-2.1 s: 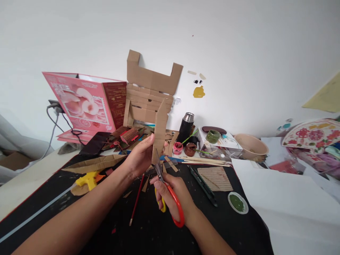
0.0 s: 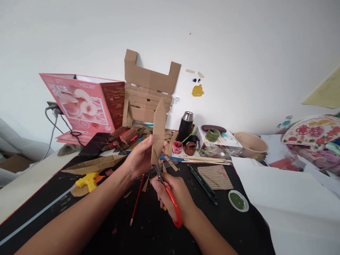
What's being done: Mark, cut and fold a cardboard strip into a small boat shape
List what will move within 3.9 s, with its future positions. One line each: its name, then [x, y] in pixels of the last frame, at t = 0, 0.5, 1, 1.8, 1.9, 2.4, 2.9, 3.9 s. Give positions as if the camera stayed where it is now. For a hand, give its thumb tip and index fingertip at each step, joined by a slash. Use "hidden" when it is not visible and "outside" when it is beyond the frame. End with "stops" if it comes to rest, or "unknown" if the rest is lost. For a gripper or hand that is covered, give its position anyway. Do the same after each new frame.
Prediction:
pointed cardboard strip: [159, 132] [158, 131] [157, 132] [153, 134] stops
left hand: [156, 135]/[161, 139] [155, 135]/[160, 139] [154, 134]/[160, 138] [150, 131]/[158, 135] [149, 132]/[158, 135] [150, 131]/[157, 134] stops
right hand: [152, 180]/[151, 188] [153, 179]/[154, 189] [154, 177]/[158, 190] [148, 185]/[150, 191] [147, 186]/[149, 190] [145, 190]/[148, 187] [147, 190]/[147, 185] [146, 191]/[146, 185]

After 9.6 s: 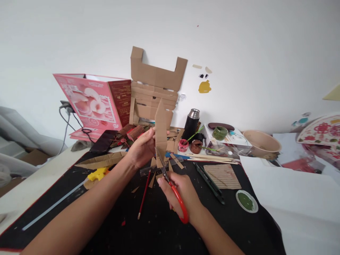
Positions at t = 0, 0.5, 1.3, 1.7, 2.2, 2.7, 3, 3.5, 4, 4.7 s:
left hand: [154, 129]/[165, 130] [155, 131]/[164, 134] [155, 131]/[163, 133] [154, 131]/[163, 133] [158, 134]/[164, 134] stops
right hand: [154, 182]/[159, 188] [151, 185]/[156, 190] [147, 198]/[151, 185] [147, 200]/[150, 183] [155, 187]/[152, 182] [154, 185]/[154, 184] [155, 183]/[157, 187] [156, 180]/[161, 191] [157, 179]/[161, 191] [158, 178]/[164, 192]

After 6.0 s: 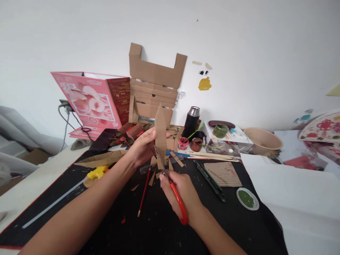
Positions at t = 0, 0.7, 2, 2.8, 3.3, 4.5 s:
pointed cardboard strip: [160, 135] [155, 132] [167, 134] [157, 124] [154, 123] [167, 133]
red and yellow scissors: [169, 181] [169, 186] [179, 174] [180, 173] [177, 173] [171, 182]
left hand: [158, 131]/[164, 132] [153, 124]/[160, 126] [166, 133]/[171, 134] [171, 134]/[163, 140] [168, 131]/[160, 136] [173, 140]/[164, 149]
right hand: [159, 176]/[165, 190] [159, 180]/[163, 189] [167, 164]/[168, 172] [171, 160]/[166, 167] [174, 162]/[162, 165] [160, 181]/[169, 177]

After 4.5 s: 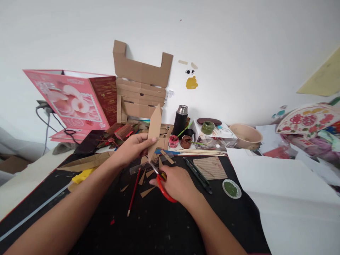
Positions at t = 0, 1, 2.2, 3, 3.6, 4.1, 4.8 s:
pointed cardboard strip: [154, 132] [156, 135] [168, 158] [169, 163] [166, 165] [163, 170] [161, 170]
folded cardboard boat: [87, 162] [87, 162] [87, 162] [95, 160] [99, 152] [152, 165] [153, 166]
left hand: [159, 139]/[152, 148] [162, 144]/[158, 150] [163, 169]/[155, 173] [117, 150]/[114, 151] [103, 155]/[97, 159] [155, 167]/[153, 168] [154, 165]/[158, 150]
right hand: [150, 179]/[160, 175] [166, 178]/[163, 174] [174, 148]/[176, 162] [179, 146]/[182, 161] [174, 149]/[177, 163] [171, 150]/[172, 164] [168, 151]/[169, 165]

